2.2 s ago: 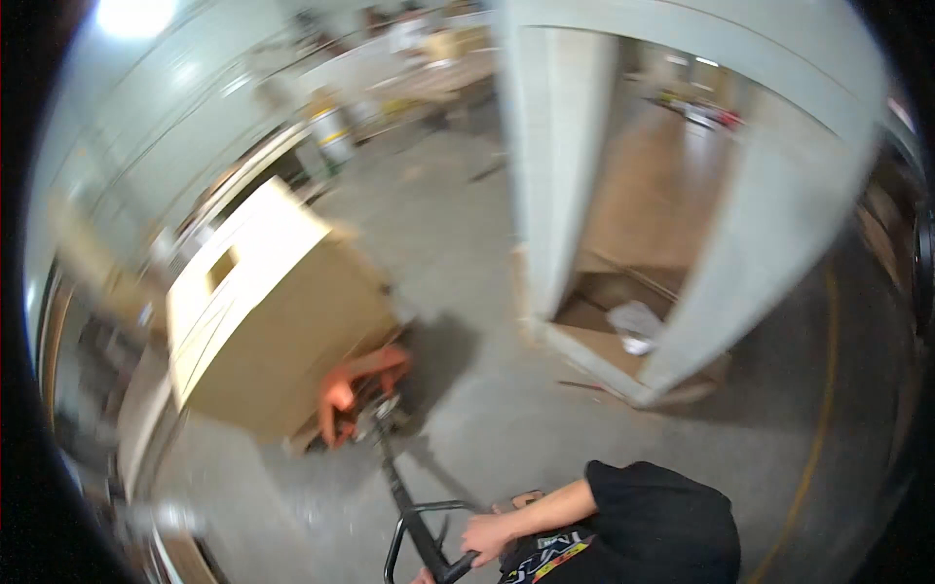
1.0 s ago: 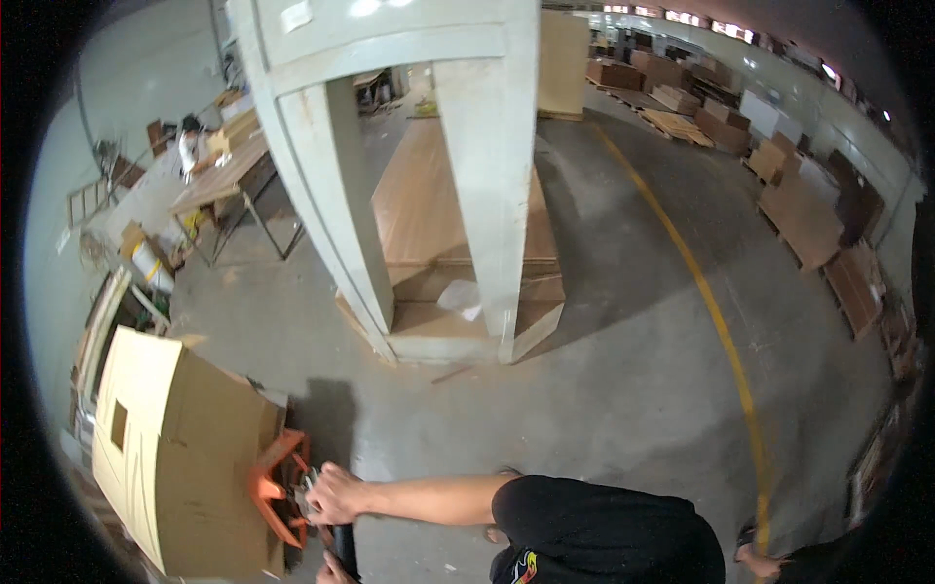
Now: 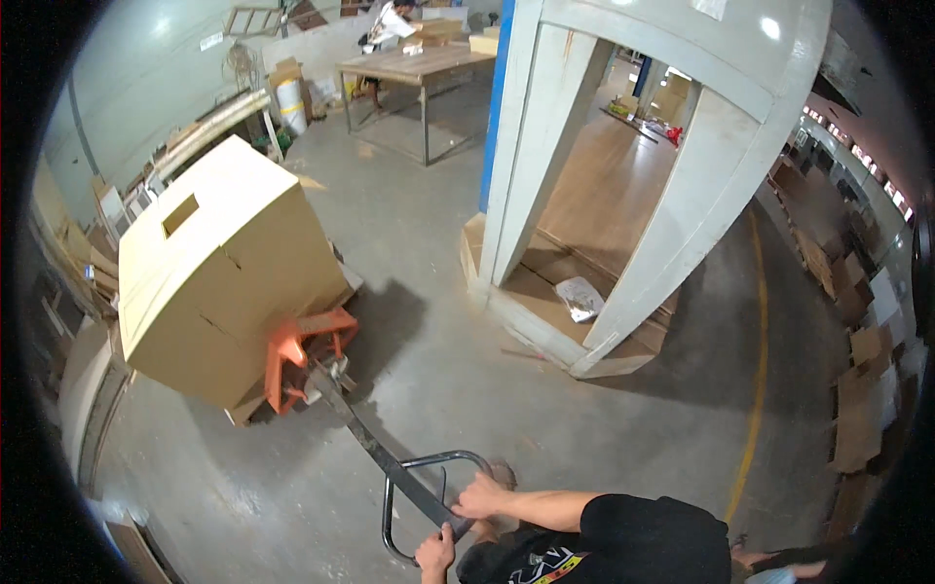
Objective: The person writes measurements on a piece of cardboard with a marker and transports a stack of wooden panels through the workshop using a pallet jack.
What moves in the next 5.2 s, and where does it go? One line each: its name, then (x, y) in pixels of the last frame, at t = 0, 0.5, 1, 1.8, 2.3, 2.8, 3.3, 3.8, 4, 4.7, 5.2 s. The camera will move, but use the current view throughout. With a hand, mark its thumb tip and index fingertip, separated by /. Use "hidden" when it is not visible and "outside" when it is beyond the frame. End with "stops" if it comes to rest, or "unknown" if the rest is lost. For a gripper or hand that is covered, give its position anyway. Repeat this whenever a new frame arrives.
orange pallet jack: (314, 368) (340, 371) (351, 395) (315, 399) (302, 407) (289, 418) (279, 425) (291, 430) (274, 428) (276, 428) (302, 417)
left hand: (445, 526)/(443, 539) (348, 477)/(347, 489) (381, 506)/(378, 507) (372, 485)/(370, 502) (441, 523)/(438, 531) (415, 511)/(411, 521) (338, 458)/(343, 476) (385, 491)/(389, 506) (318, 446)/(326, 465) (321, 450)/(330, 470) (424, 514)/(421, 524)
right hand: (451, 510)/(468, 503) (354, 427)/(369, 425) (400, 489)/(417, 481) (384, 458)/(399, 451) (456, 504)/(470, 492) (433, 485)/(445, 478) (348, 415)/(370, 410) (398, 455)/(411, 446) (332, 392)/(345, 385) (344, 411)/(358, 403) (428, 499)/(459, 485)

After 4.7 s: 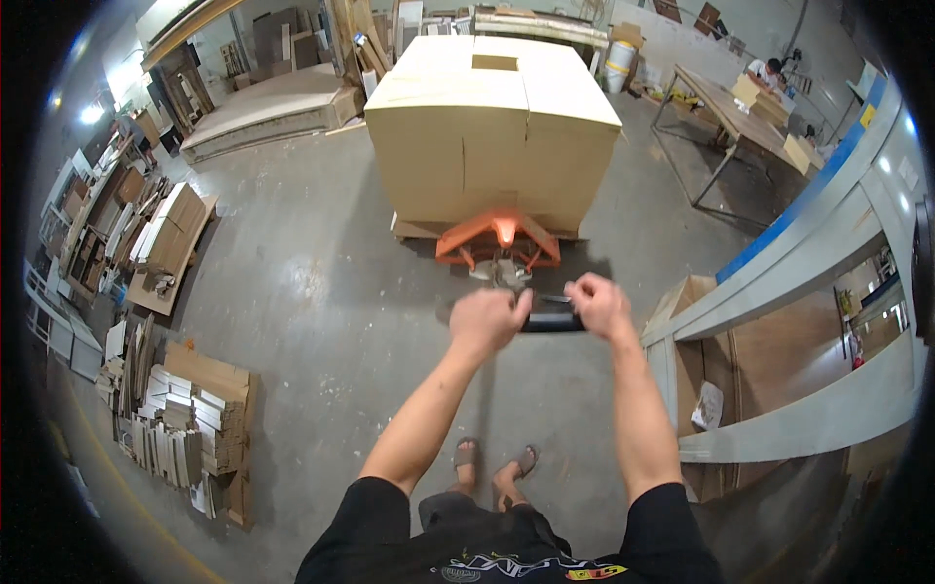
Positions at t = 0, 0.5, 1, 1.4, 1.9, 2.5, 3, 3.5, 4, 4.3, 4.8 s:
orange pallet jack: (501, 255) (505, 271) (509, 259) (545, 295) (538, 306) (542, 350) (531, 385) (531, 473) (528, 557) outside outside
stack of pale wooden panels: (489, 137) (489, 137) (489, 137) (489, 137) (489, 137) (558, 215) (541, 243) (565, 389) (559, 535) outside outside
left hand: (524, 301)/(503, 320) (499, 419)/(479, 423) (490, 436)/(477, 439) (483, 409)/(466, 416) (478, 403)/(460, 418) (487, 427)/(487, 439) (472, 466)/(467, 474) (485, 540)/(469, 538) outside outside outside
right hand: (565, 295)/(572, 301) (518, 411)/(539, 427) (516, 433)/(527, 439) (517, 427)/(520, 429) (505, 420)/(518, 426) (484, 421)/(499, 425) (468, 448)/(484, 450) (466, 502)/(482, 495) (464, 571)/(477, 563) outside outside

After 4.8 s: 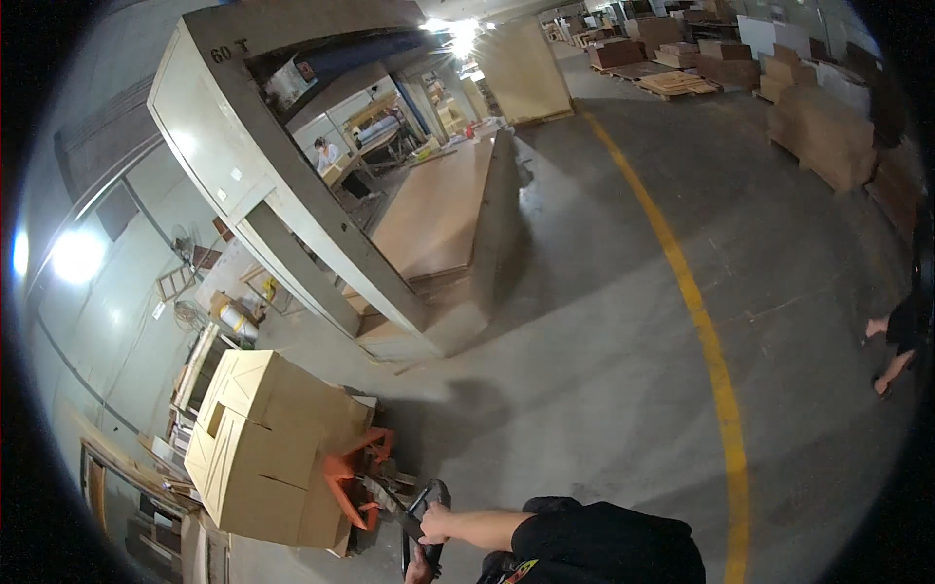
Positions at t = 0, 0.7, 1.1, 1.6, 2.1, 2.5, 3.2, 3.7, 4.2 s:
orange pallet jack: (365, 482) (451, 532) (510, 529) (747, 391) (892, 329) hidden hidden hidden hidden
stack of pale wooden panels: (275, 447) (303, 501) (328, 508) (638, 392) (909, 292) hidden hidden hidden hidden
left hand: (423, 544)/(434, 558) (566, 579)/outside (682, 549)/(662, 549) (782, 543)/(758, 547) unknown
right hand: (421, 540)/(437, 527) (577, 575)/(596, 551) (695, 528)/(699, 498) (825, 486)/(799, 469) unknown

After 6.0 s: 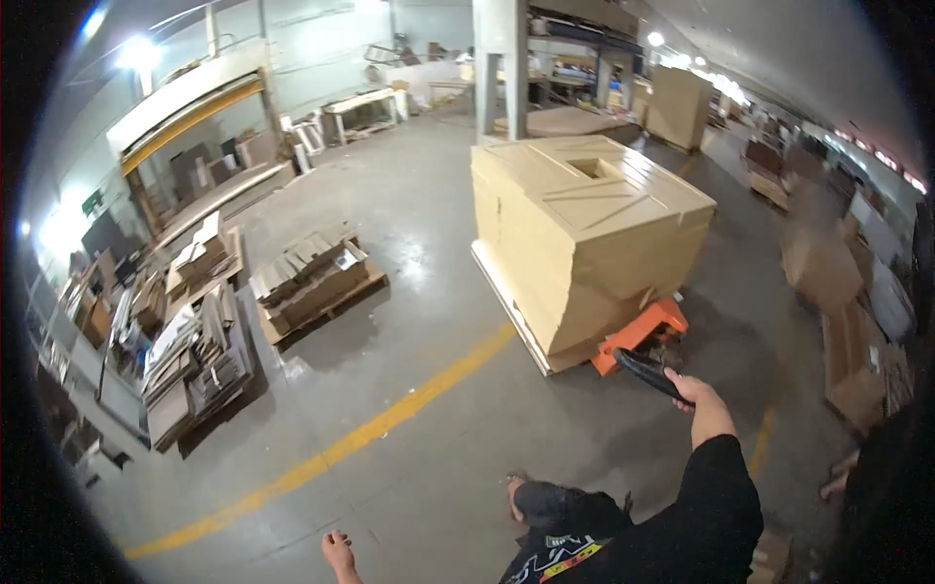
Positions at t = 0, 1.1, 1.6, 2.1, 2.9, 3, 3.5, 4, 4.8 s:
orange pallet jack: (646, 342) (470, 390) (414, 505) outside outside (176, 582) hidden hidden hidden
stack of pale wooden panels: (584, 245) (452, 259) (402, 357) (269, 501) (150, 531) (135, 525) hidden hidden hidden
left hand: (342, 531)/(347, 535) (371, 403)/(382, 393) (378, 531)/(378, 518) (282, 579)/(288, 575) unknown
right hand: (674, 370)/(681, 397) (475, 422)/(478, 459) (363, 555)/outside outside unknown

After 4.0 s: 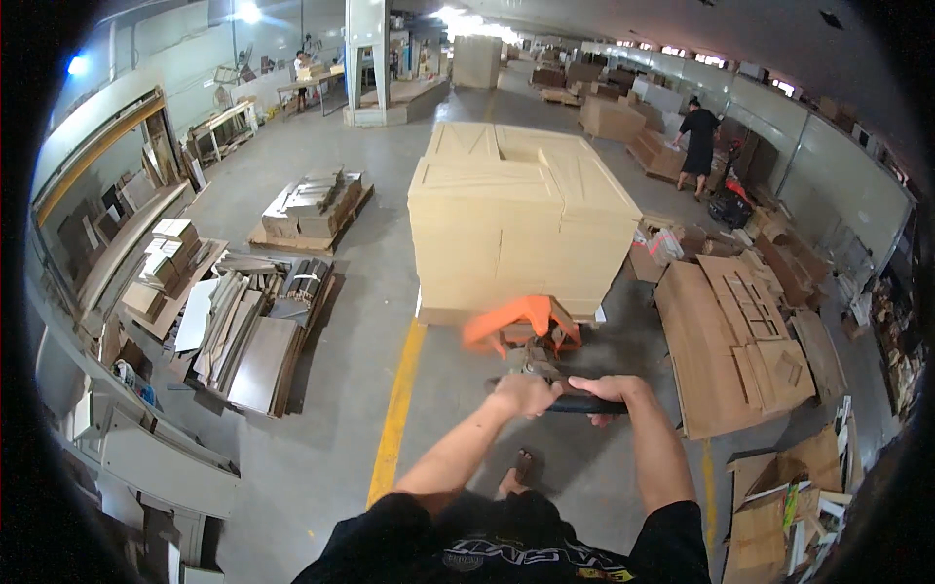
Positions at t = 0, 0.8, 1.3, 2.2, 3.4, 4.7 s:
orange pallet jack: (526, 337) outside hidden hidden hidden hidden
stack of pale wooden panels: (519, 223) (517, 566) hidden hidden hidden hidden
left hand: (550, 382)/(538, 398) outside unknown
right hand: (571, 375)/(590, 414) outside unknown

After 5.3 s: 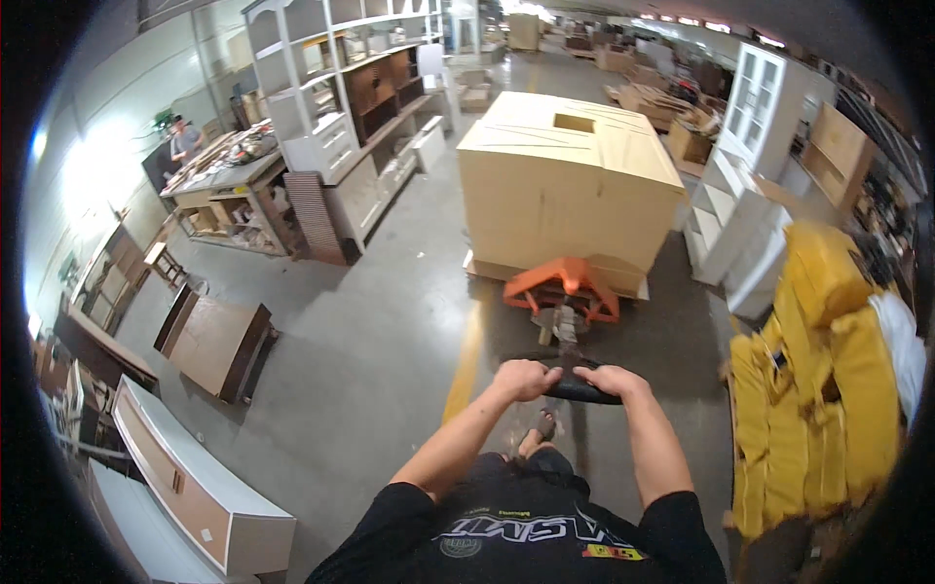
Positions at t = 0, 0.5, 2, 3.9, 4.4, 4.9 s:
orange pallet jack: (564, 304) (570, 506) hidden hidden hidden hidden
stack of pale wooden panels: (565, 190) (605, 375) hidden hidden hidden hidden
left hand: (560, 368)/(542, 380) outside unknown
right hand: (577, 368)/(593, 388) (557, 583)/(578, 576) unknown

